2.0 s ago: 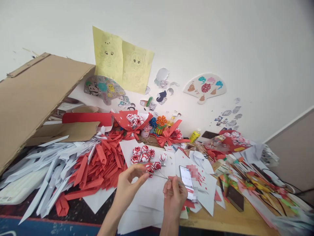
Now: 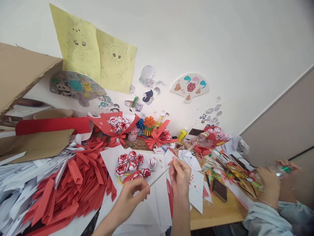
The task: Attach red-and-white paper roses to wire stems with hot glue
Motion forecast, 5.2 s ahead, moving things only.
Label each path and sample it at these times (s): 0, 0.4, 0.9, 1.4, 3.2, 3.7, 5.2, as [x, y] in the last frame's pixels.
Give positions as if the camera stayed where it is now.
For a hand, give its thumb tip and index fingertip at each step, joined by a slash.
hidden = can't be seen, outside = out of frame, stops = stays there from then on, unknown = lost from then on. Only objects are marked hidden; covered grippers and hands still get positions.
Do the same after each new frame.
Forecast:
bundle of thin wire stems: [176, 163] [178, 158] [174, 165] [176, 177] [164, 174] [165, 174] [164, 180]
left hand: [150, 187]/[146, 197] [143, 179]/[137, 192] outside [177, 183]/[175, 186] [164, 177]/[160, 183] [165, 177]/[161, 184] [164, 188]/[163, 194]
right hand: [176, 157]/[172, 167] [173, 156]/[169, 164] [171, 164]/[169, 172] [166, 176]/[164, 185] unknown

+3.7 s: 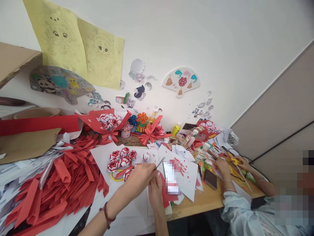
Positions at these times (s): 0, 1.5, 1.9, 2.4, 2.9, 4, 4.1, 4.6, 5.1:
bundle of thin wire stems: [156, 167] [153, 172] [156, 183] [154, 182] [163, 196] [169, 202] [167, 199] [144, 189] [138, 186]
red and yellow handled scissors: [123, 172] [123, 172] [123, 172] [123, 172] [123, 172] [123, 172] [123, 172] [126, 168] [130, 165]
left hand: [156, 169]/[152, 176] [152, 179]/[152, 185] [146, 181]/[145, 186] [138, 178]/[135, 182] [135, 189]/[134, 194] [110, 180]/[119, 175] [114, 177]/[123, 171] [117, 168]/[122, 169] [117, 171]/[120, 170]
right hand: [224, 150]/[224, 159] [161, 176]/[162, 167] [153, 182]/[151, 183] [153, 181]/[152, 182] [156, 192]/[156, 193] [177, 195]/[176, 192] [189, 182]/[190, 174] [172, 169]/[173, 162] [138, 181]/[136, 184]

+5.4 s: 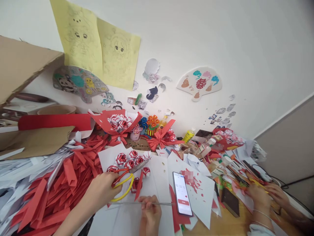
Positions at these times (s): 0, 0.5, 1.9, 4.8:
bundle of thin wire stems: [143, 203] [153, 209] [156, 214] [153, 212]
red and yellow handled scissors: [129, 172] [130, 182] [127, 185] [127, 185]
left hand: [118, 182]/[116, 186] [115, 200]/[117, 197] [105, 191]/[108, 178] [85, 205]/[98, 194]
right hand: [168, 190]/[169, 181] [249, 174]/[248, 173] [161, 214]/[166, 216] [163, 214]/[163, 217]

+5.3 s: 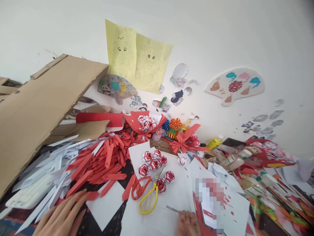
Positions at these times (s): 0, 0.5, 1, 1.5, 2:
long folded red paper strip: [89, 196] [91, 193] [96, 179] hidden hidden
right hand: [187, 215]/[191, 219] [189, 219]/[200, 218] [190, 220]/[199, 218] unknown

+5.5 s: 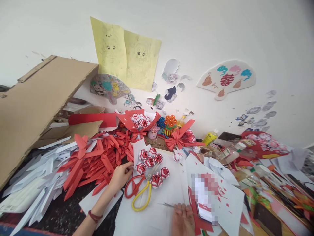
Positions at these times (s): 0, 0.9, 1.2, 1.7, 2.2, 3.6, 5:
bundle of thin wire stems: [175, 207] [175, 206] [175, 208] [175, 207] [176, 208] [174, 203] [159, 166]
white paper sheet: [153, 186] [153, 186] [153, 186] [154, 185] hidden [151, 193] [151, 193]
left hand: [131, 171]/[135, 168] [97, 144]/[95, 138] [129, 160]/[131, 161] [136, 161]/[143, 157] unknown
right hand: [190, 222]/[187, 225] [188, 210]/[185, 213] [187, 211]/[185, 213] [188, 210]/[185, 212] [189, 211]/[185, 212] [188, 208]/[184, 210] [153, 168]/[157, 171]

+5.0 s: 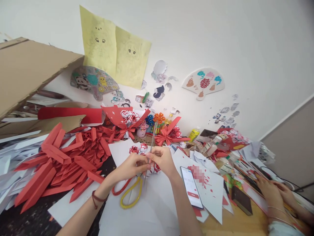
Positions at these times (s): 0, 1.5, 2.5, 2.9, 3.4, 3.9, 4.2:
bundle of thin wire stems: [151, 153] [191, 169] [161, 124] [157, 129] [156, 130] stops
red and yellow handled scissors: [137, 177] [134, 181] [135, 148] [135, 136] [132, 135] stops
left hand: [153, 166]/[149, 172] [132, 190]/[124, 193] unknown
right hand: [146, 153]/[149, 158] [189, 165]/[186, 166] [163, 121]/[161, 125] [158, 121]/[154, 127] [154, 121]/[151, 128] [152, 122]/[150, 128] [150, 123]/[150, 129]

